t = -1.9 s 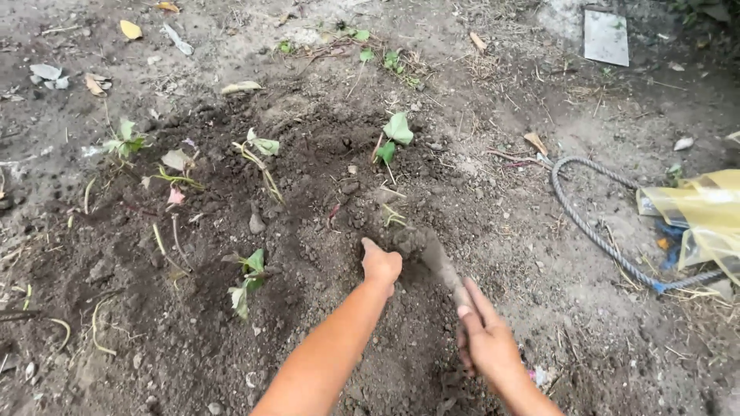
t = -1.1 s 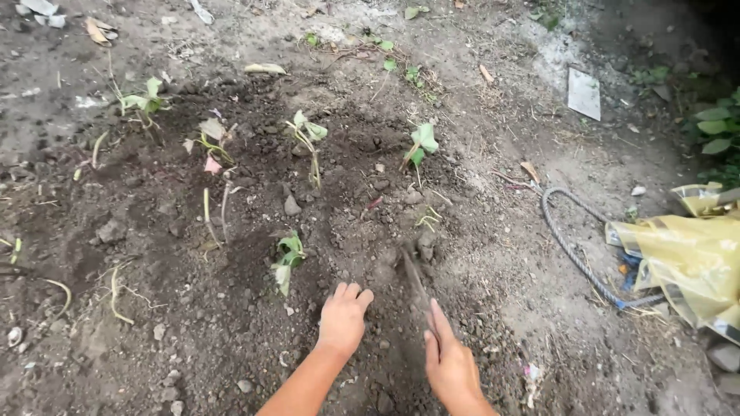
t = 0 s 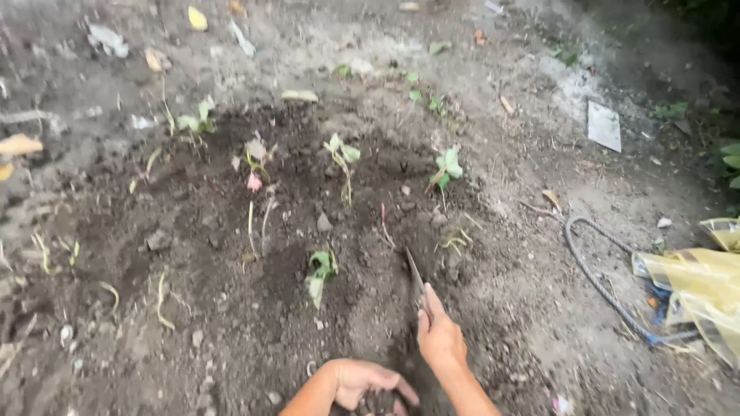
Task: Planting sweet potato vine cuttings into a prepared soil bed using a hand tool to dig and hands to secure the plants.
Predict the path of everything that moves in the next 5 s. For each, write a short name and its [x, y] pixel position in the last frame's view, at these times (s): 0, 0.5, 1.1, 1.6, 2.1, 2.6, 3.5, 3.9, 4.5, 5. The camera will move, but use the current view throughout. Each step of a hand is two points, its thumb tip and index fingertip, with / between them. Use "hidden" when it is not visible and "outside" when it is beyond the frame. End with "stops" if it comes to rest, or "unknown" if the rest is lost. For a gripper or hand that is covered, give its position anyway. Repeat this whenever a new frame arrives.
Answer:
broad-bladed digging knife: [420, 291] [428, 283] [444, 288] [438, 263] [436, 290] [428, 320] [431, 289] [436, 273] [433, 349] [506, 367]
left hand: [399, 377]/[411, 403] [404, 282]/[375, 241] [403, 260]/[405, 250] [398, 258]/[399, 249] [406, 265]/[380, 229] [400, 295]/[408, 276] [404, 300]/[376, 250] [412, 284]/[373, 229] [375, 364]/[388, 352] [434, 364]/[415, 325]
right hand: [425, 313]/[430, 286] [431, 304]/[434, 279] [445, 300]/[451, 281] [445, 280]/[450, 263] [436, 316]/[444, 300] [429, 343]/[444, 324] [427, 298]/[438, 277] [438, 303]/[447, 280] [458, 408]/[440, 357] [505, 400]/[508, 368]

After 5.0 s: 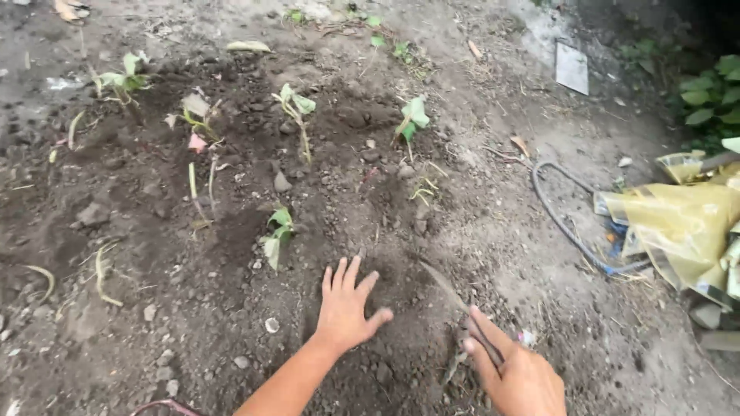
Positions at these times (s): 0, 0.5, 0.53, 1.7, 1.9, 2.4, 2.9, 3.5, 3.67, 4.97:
broad-bladed digging knife: [461, 305] [442, 309] [442, 306] hidden hidden hidden hidden hidden hidden [442, 315]
thick purple vine cutting: [165, 404] [165, 404] [165, 404] [165, 404] [165, 404] [165, 404] [165, 404] [165, 404] [175, 395] [282, 295]
left hand: [393, 309]/[375, 274] [396, 298]/[394, 303] [401, 295]/[395, 303] [379, 338]/[363, 294] [375, 329]/[364, 290] [365, 320]/[363, 291] [366, 290]/[357, 281] [394, 336]/[387, 301] [382, 318]/[366, 285] [284, 309]/[281, 299]
right hand: [459, 335]/[464, 305] [459, 346]/[456, 311] [454, 336]/[451, 302] [383, 295]/[385, 298] [386, 284]/[388, 290] [398, 264]/[399, 268] [388, 272]/[385, 272] [404, 275]/[401, 265] [405, 280]/[404, 269] [471, 360]/[458, 334]

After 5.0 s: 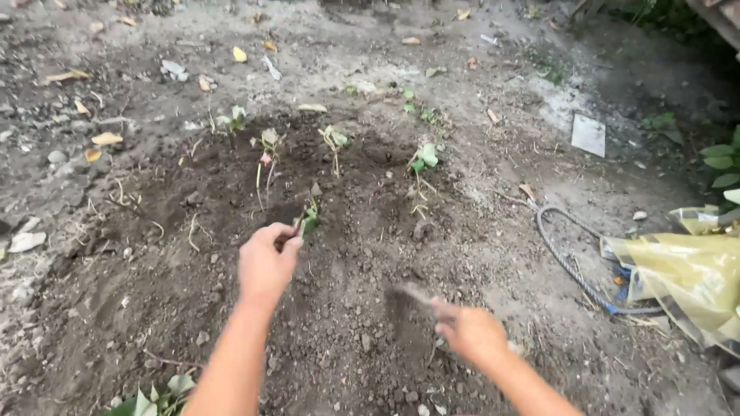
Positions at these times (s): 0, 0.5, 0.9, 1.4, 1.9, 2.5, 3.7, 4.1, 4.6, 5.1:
broad-bladed digging knife: [425, 303] [280, 385] stops
thick purple vine cutting: [296, 228] [361, 249] [335, 248] [334, 236] [358, 224] [352, 227] [310, 229] [335, 208] [318, 213] [326, 211]
thin curved purple vine cutting: [171, 362] [171, 362] [187, 332] [208, 295] [232, 253] [324, 223] [310, 239] [319, 233] stops
left hand: [296, 240]/[296, 237] [349, 235]/[351, 235] [324, 230]/[320, 224] [193, 350]/[199, 348] [229, 246]/[236, 242] [332, 232]/[338, 231] [323, 236]/[326, 233] [349, 240]/[349, 228] [338, 249]/[341, 237] [334, 255]/[346, 220]
right hand: [437, 330]/[431, 311] [393, 330]/[393, 286] [349, 256]/[350, 248] [350, 245]/[341, 253] [366, 253]/[356, 256] [366, 250]/[352, 250] [359, 246]/[349, 235] [366, 246]/[359, 237] [356, 248]/[350, 248] [364, 239]/[362, 241]

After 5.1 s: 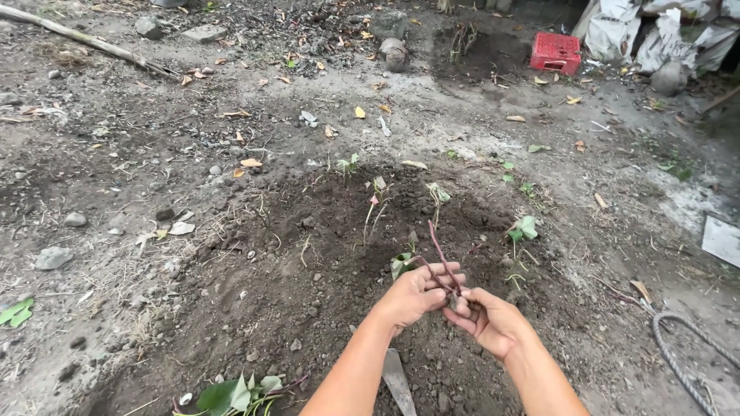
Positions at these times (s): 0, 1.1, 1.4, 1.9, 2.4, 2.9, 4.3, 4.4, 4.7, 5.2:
broad-bladed digging knife: [398, 384] [433, 375] [553, 379] [569, 392] [555, 387] [564, 375] [555, 366] [557, 363] [523, 359] [551, 379]
thick purple vine cutting: [442, 257] [373, 254] [399, 276] [448, 290] [478, 315] [469, 316] [475, 314] [473, 313] [483, 318] [494, 320]
thin curved purple vine cutting: [430, 272] [368, 255] [396, 286] [431, 302] [461, 316] hidden hidden hidden hidden hidden
left hand: [444, 299]/[459, 269] [390, 275]/[394, 267] [407, 304]/[413, 300] [438, 323]/[440, 319] [480, 335]/[484, 330] [471, 336]/[468, 328] [475, 336]/[475, 329] [475, 335]/[475, 328] [472, 330]/[478, 327] [474, 333]/[480, 334]
right hand: [465, 292]/[462, 293] [455, 388]/[449, 372] [572, 413]/[561, 393] outside/[574, 410] outside/[559, 398] outside/[567, 393] [567, 388]/[561, 369] [569, 398]/[563, 385] [534, 386]/[532, 362] [559, 403]/[556, 380]

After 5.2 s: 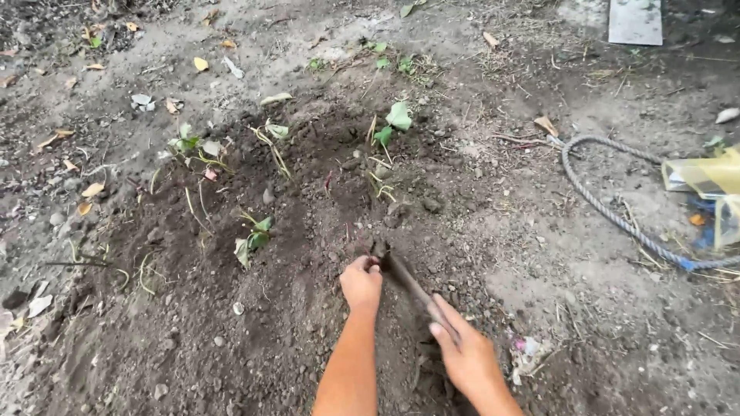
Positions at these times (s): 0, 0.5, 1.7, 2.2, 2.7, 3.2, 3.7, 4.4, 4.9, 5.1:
broad-bladed digging knife: [425, 300] [420, 289] [446, 285] [439, 308] [391, 350] [395, 352] [351, 310] [397, 351] [406, 363] [404, 356]
left hand: [371, 268]/[379, 265] [370, 277]/[380, 268] [362, 274]/[359, 235] [376, 288]/[365, 258] [339, 341]/[342, 333] [303, 354]/[316, 384] [286, 374]/[314, 401] [305, 365]/[335, 401] [289, 327]/[314, 360] [291, 347]/[317, 379]
right hand: [435, 325]/[437, 295] [429, 319]/[427, 285] [454, 313]/[466, 283] [448, 339]/[460, 307] [412, 386]/[400, 352] [408, 382]/[414, 341] [369, 342]/[369, 306] [432, 393]/[413, 347] [439, 408]/[419, 363] [443, 380]/[412, 352]

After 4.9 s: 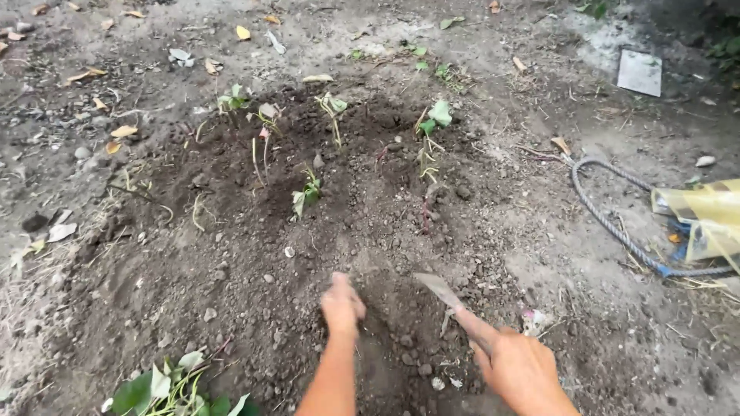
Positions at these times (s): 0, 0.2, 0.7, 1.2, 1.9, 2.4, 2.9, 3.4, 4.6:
broad-bladed digging knife: [456, 305] [446, 305] [421, 297] [416, 288] [355, 293] [358, 341] [309, 341] stops
short slender purple vine cutting: [216, 352] [216, 352] [216, 352] [216, 352] [216, 352] [216, 352] [216, 352] hidden [290, 340]
left hand: [335, 277]/[355, 308] [333, 296]/[354, 325] [380, 312]/[392, 348] [360, 302]/[364, 279] [315, 299]/[319, 285] [274, 283]/[292, 315] [238, 300]/[276, 280] [220, 378]/[233, 320] [184, 377]/[188, 373]
right hand: [473, 349]/[457, 313] [472, 333]/[446, 308] [435, 326]/[420, 299] [428, 317]/[425, 287] [361, 322]/[370, 292] [351, 390]/[371, 349] [301, 316]/[320, 297] [286, 365]/[303, 366] [301, 377]/[302, 363]

